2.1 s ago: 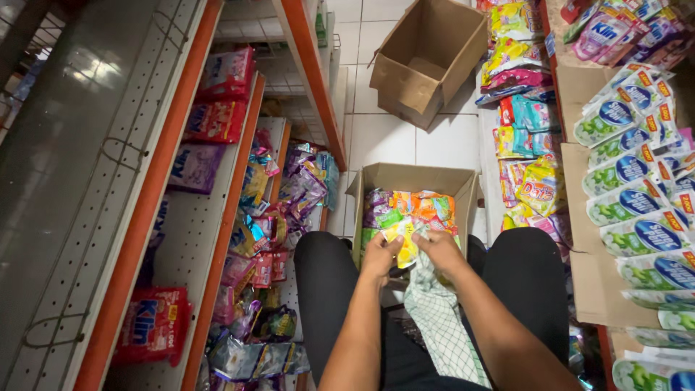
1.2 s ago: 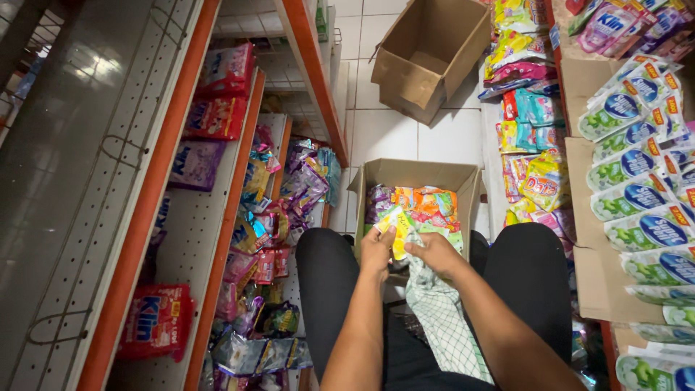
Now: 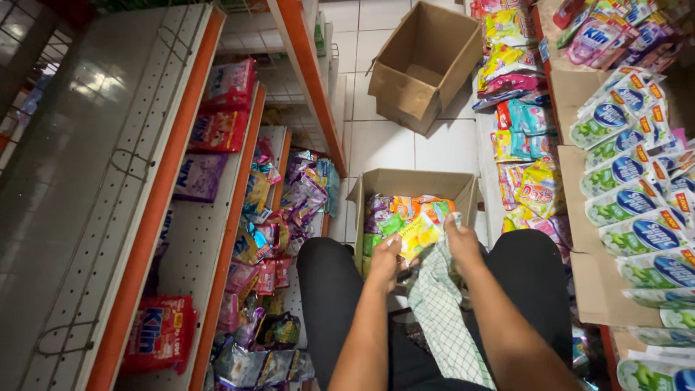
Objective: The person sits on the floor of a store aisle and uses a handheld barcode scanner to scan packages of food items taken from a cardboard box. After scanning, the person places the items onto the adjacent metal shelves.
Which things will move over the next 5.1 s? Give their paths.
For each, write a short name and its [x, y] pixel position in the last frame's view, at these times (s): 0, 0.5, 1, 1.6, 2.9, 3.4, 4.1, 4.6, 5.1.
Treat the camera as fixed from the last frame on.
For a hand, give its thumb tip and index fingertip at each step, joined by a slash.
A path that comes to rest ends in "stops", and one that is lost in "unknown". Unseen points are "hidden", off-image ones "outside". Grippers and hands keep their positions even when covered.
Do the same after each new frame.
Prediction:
small yellow packet: [416, 236] [416, 236] [422, 244] [420, 249] [413, 260] [418, 250] [416, 254] [420, 262] [419, 250]
left hand: [399, 237]/[408, 234] [401, 236]/[411, 234] [409, 241]/[417, 241] [406, 240]/[414, 237] [411, 241]/[413, 242] [430, 261]/[429, 252] [432, 269]/[425, 256] [432, 271]/[427, 263] [414, 245]/[417, 243]
right hand: [449, 217]/[439, 231] [436, 223]/[435, 234] [436, 225]/[433, 229] [441, 223]/[442, 231] [425, 229]/[426, 235] [428, 228]/[430, 238] [426, 236]/[424, 236] [429, 235]/[427, 238] [438, 229]/[435, 234]

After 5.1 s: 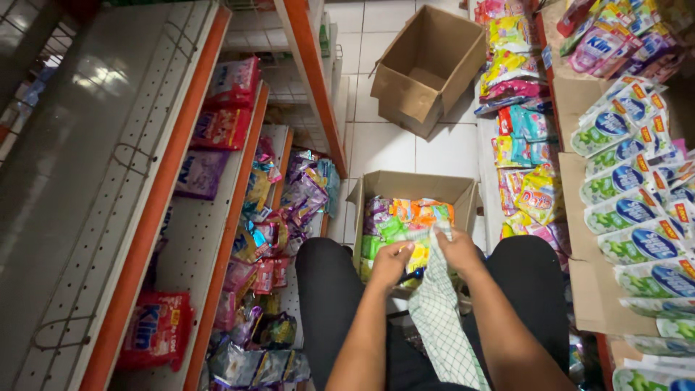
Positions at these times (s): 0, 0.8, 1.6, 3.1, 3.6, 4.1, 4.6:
small yellow packet: [418, 251] [407, 252] [411, 249] [409, 246] [398, 234] hidden hidden
left hand: [413, 246]/[415, 244] [407, 241]/[412, 242] [406, 244]/[407, 241] [416, 247]/[414, 245] [391, 230]/[412, 244] [379, 229]/[402, 223] [399, 235]/[408, 232]
right hand: [437, 230]/[434, 235] [425, 240]/[422, 240] [427, 239]/[423, 236] [423, 237]/[421, 241] [424, 234]/[421, 235] [393, 249]/[393, 225] [410, 239]/[412, 220]

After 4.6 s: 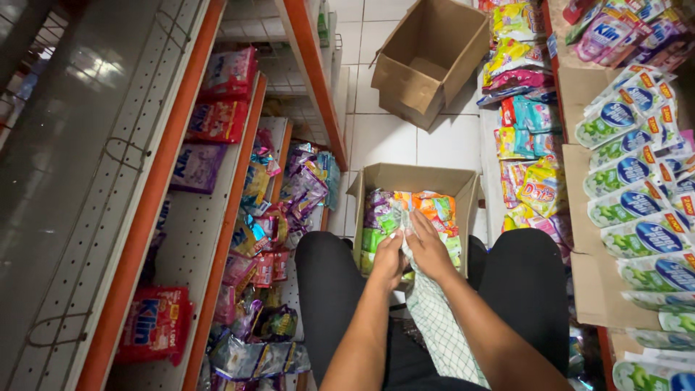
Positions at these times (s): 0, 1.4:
right hand: [411, 235]/[413, 216] [426, 228]/[417, 225]

